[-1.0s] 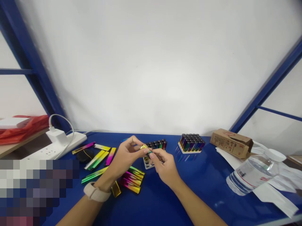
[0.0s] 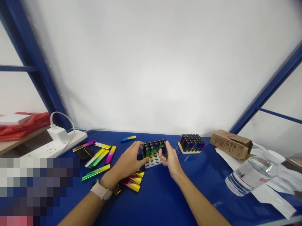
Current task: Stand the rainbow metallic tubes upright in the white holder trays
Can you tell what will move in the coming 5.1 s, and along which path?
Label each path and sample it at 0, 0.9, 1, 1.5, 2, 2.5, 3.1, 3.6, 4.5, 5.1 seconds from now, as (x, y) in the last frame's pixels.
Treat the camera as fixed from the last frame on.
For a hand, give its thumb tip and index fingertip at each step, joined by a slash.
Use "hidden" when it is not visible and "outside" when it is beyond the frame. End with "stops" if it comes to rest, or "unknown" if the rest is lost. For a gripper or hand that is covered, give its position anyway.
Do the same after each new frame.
blue and gold metallic tube: (128, 139) (128, 139) (128, 139) (128, 139) (128, 139) (133, 148) (135, 142) (136, 142) (144, 139) (162, 149)
left hand: (147, 157)/(146, 147) (151, 166)/(146, 142) (150, 166)/(146, 142) (150, 170)/(146, 141) (140, 155)/(132, 137) (133, 149)/(135, 145) (135, 144)/(136, 141) (136, 144)/(138, 140) (142, 142)/(139, 141) (151, 152)/(146, 142)
right hand: (165, 141)/(160, 154) (160, 146)/(162, 149) (161, 146)/(161, 150) (157, 149)/(158, 152) (154, 152)/(157, 151) (153, 153)/(158, 151) (154, 152)/(159, 153) (156, 153)/(159, 153) (157, 151)/(153, 149) (168, 144)/(165, 146)

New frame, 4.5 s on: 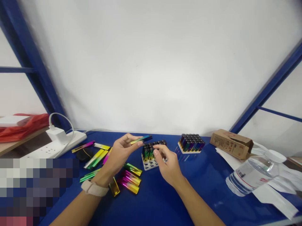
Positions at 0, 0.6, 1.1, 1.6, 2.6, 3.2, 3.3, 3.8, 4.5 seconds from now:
blue and gold metallic tube: (142, 140) (161, 149) (169, 147) (167, 150) (166, 149) (165, 148) (164, 149) (161, 151) hidden
left hand: (142, 143)/(139, 141) (150, 153)/(146, 143) (150, 171)/(146, 140) (147, 167)/(145, 140) (147, 166)/(145, 141) (147, 167)/(145, 141) (147, 167)/(144, 140) (127, 149)/(130, 139) (125, 150)/(129, 144)
right hand: (156, 151)/(153, 149) (167, 144)/(164, 147) (172, 139)/(168, 141) (170, 139)/(163, 152) (161, 145)/(163, 149) (161, 146)/(164, 151) (161, 147)/(163, 151) (157, 151)/(160, 151) (157, 151)/(161, 148)

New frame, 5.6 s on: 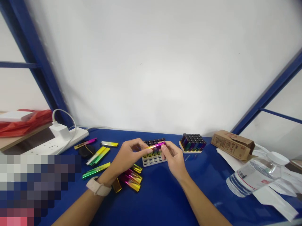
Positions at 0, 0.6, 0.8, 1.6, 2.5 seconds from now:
magenta and gold metallic tube: (156, 146) (173, 147) (175, 148) (175, 146) (168, 147)
left hand: (151, 149)/(147, 150) (148, 155)/(146, 140) (149, 155)/(146, 141) (149, 156)/(146, 141) (144, 154)/(135, 138)
right hand: (163, 145)/(159, 147) (174, 138)/(170, 150) (175, 141)/(174, 151) (168, 141)/(172, 147) (166, 142)/(168, 149)

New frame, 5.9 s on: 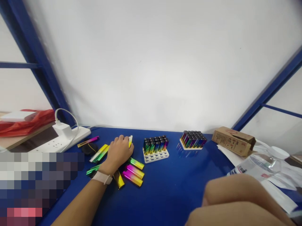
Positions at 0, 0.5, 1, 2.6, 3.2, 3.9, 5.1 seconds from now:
silver and gold metallic tube: (130, 141) (130, 141) (130, 135) (171, 141) (167, 141) (157, 145) (153, 148)
green and gold metallic tube: (103, 154) (103, 154) (103, 154) (103, 154) (103, 154) hidden (132, 151)
left hand: (130, 143)/(128, 141) (131, 143)/(128, 139) (129, 139)/(129, 139) (148, 163)/(147, 138) (149, 157)/(146, 137) (123, 137)/(113, 131) (134, 150)/(134, 144)

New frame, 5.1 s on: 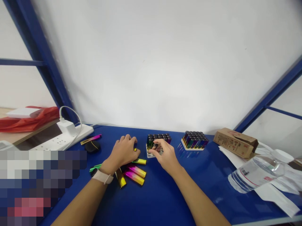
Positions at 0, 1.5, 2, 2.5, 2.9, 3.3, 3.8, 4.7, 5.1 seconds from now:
silver and gold metallic tube: hidden (135, 132) (159, 140) (165, 141) (168, 145) (168, 145) (164, 146) (158, 146) hidden
green and gold metallic tube: (139, 161) (139, 161) (139, 161) (139, 161) (139, 161) (139, 161) (139, 161) (143, 160) (145, 159)
left hand: (136, 149)/(136, 143) (136, 129)/(130, 127) (152, 142)/(151, 138) (148, 141)/(147, 140) (148, 142)/(148, 141) (148, 144)/(148, 142) (147, 143)/(148, 142) (148, 163)/(146, 159) (150, 162)/(148, 160)
right hand: (150, 150)/(153, 143) (156, 147)/(152, 145) (158, 141)/(154, 137) (160, 139)/(160, 141) (169, 137)/(164, 149) (168, 138)/(166, 149) unknown

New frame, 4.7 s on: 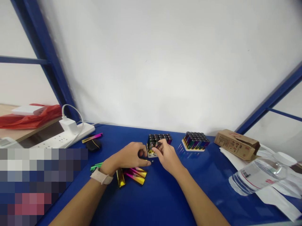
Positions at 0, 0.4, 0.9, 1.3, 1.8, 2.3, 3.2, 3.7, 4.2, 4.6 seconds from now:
green and gold metallic tube: (144, 159) (145, 159) (152, 142) (158, 138) (165, 141) (167, 145) (168, 142) (167, 145) (163, 146) hidden
left hand: (149, 163)/(146, 158) (150, 162)/(148, 160) (148, 139)/(146, 137) (151, 144)/(148, 142) (152, 146)/(151, 146) (150, 142)/(148, 145) (149, 144)/(149, 146) (148, 144)/(148, 146) (141, 147)/(141, 143) (140, 149)/(140, 149)
right hand: (155, 148)/(157, 144) (161, 144)/(161, 140) (164, 138)/(156, 145) (159, 141)/(156, 140) (161, 140)/(162, 143) (168, 136)/(162, 149) (164, 138)/(166, 142) (161, 141)/(168, 149) (157, 144)/(165, 150) (156, 146)/(165, 151)

